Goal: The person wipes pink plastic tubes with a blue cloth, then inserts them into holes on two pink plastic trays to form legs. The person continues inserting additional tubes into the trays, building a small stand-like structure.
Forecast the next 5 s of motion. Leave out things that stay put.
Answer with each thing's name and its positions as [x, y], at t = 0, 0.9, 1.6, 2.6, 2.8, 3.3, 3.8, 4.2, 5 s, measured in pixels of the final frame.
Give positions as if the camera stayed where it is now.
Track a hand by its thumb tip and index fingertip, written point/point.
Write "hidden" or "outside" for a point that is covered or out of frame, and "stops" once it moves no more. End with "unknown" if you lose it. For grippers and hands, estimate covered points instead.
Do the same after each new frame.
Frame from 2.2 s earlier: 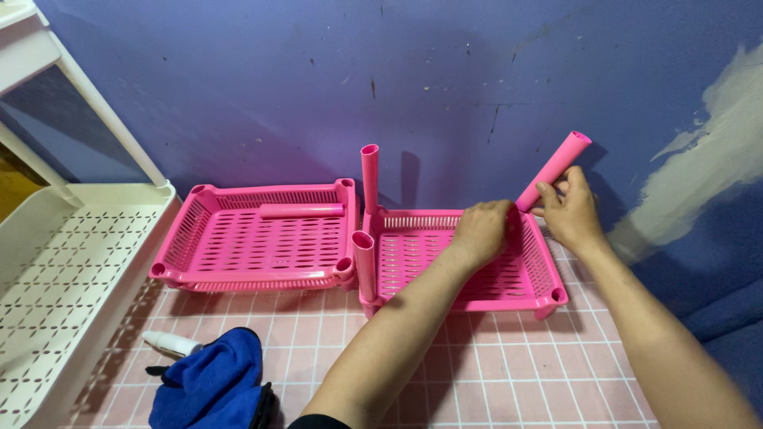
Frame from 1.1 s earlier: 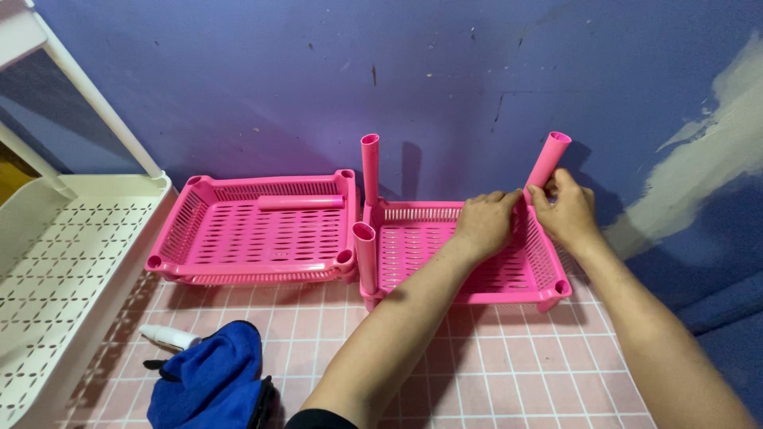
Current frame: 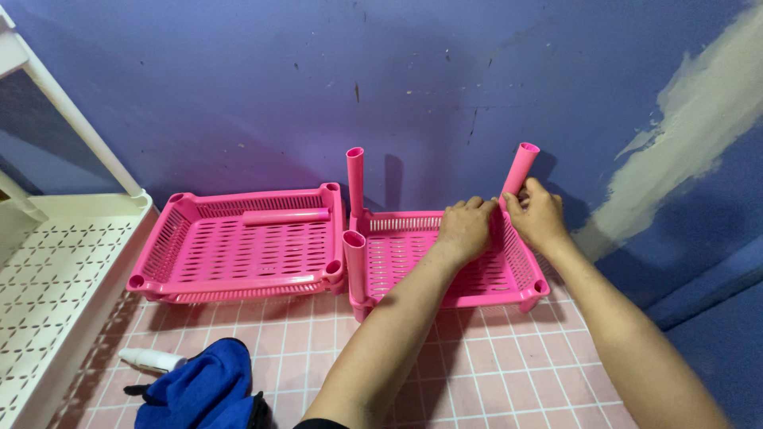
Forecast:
pink plastic tube: [286, 217] [286, 217] [282, 218] [318, 177] [362, 176] [472, 209] [545, 234] [564, 246] [558, 253]
left hand: [482, 226]/[494, 202] [504, 238]/[503, 201] [258, 215]/[262, 221] [262, 199]/[271, 179] [334, 208]/[337, 179] [468, 252]/[483, 222] [505, 295]/[507, 263] [536, 314]/[521, 278] [539, 312]/[546, 236]
right hand: [505, 194]/[516, 192] [530, 197]/[554, 173] [310, 288]/[304, 272] [297, 258]/[280, 237] [368, 222]/[361, 189] [481, 246]/[481, 224] [533, 262]/[536, 247] [552, 272]/[548, 264] [548, 281]/[548, 266]

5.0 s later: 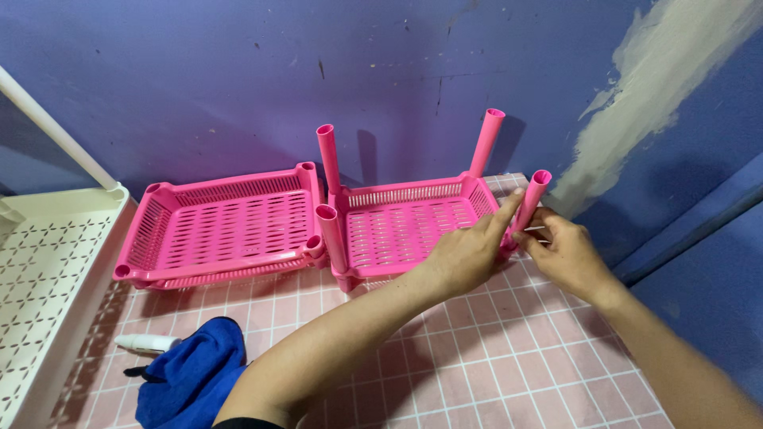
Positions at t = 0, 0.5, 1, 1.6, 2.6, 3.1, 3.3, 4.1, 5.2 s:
pink plastic tube: [528, 207] [526, 213] [526, 212] [528, 211] [514, 223] stops
pink slotted tray with tube legs: [418, 230] [418, 229] [417, 228] [420, 227] [396, 235] [396, 235] [396, 235] [406, 231] [409, 233]
left hand: [511, 262]/[513, 190] [509, 252]/[532, 187] [505, 250]/[530, 181] [506, 250]/[531, 182] [280, 273]/[271, 261] [312, 254]/[295, 205] [327, 241]/[306, 188] [330, 233]/[324, 209] [322, 233]/[313, 209]
right hand: [519, 234]/[519, 221] [516, 241]/[517, 223] [516, 241]/[517, 221] [517, 241]/[519, 223] [385, 269]/[387, 243] [443, 263]/[444, 245] [502, 263]/[507, 255] [487, 249]/[480, 254] [491, 255]/[486, 264]

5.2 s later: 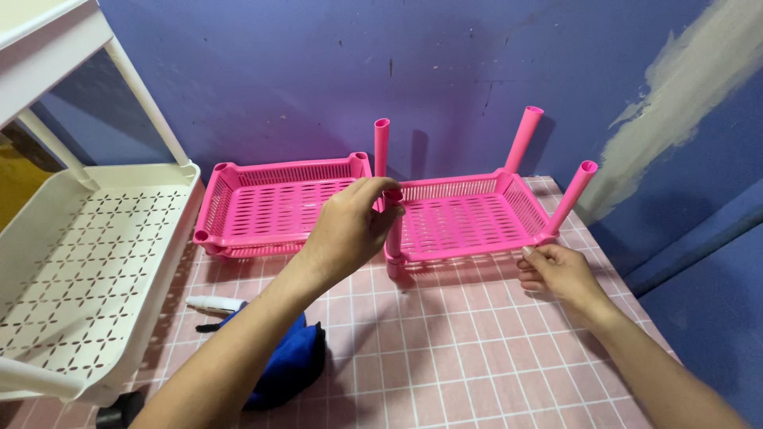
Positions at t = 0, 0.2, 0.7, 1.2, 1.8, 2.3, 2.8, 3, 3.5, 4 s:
stack of pink slotted trays: [286, 207] [286, 207] [286, 207] [282, 215] [273, 227] [273, 240] [241, 253] [226, 253] [214, 248] [217, 247]
left hand: [400, 210]/[395, 188] [400, 217]/[396, 192] [334, 240]/[334, 204] [277, 252]/[282, 244] [292, 266]/[287, 255] [308, 286]/[299, 273] [304, 284]/[298, 265] [290, 277]/[284, 251] [274, 252]/[272, 246] [370, 253]/[359, 215]
right hand: [528, 251]/[522, 260] [526, 258]/[524, 274] [458, 284]/[457, 281] [346, 283]/[344, 271] [338, 255]/[332, 264] [340, 258]/[362, 239] [317, 243]/[324, 216] [301, 234]/[302, 206] [307, 225]/[305, 208] [428, 262]/[417, 247]

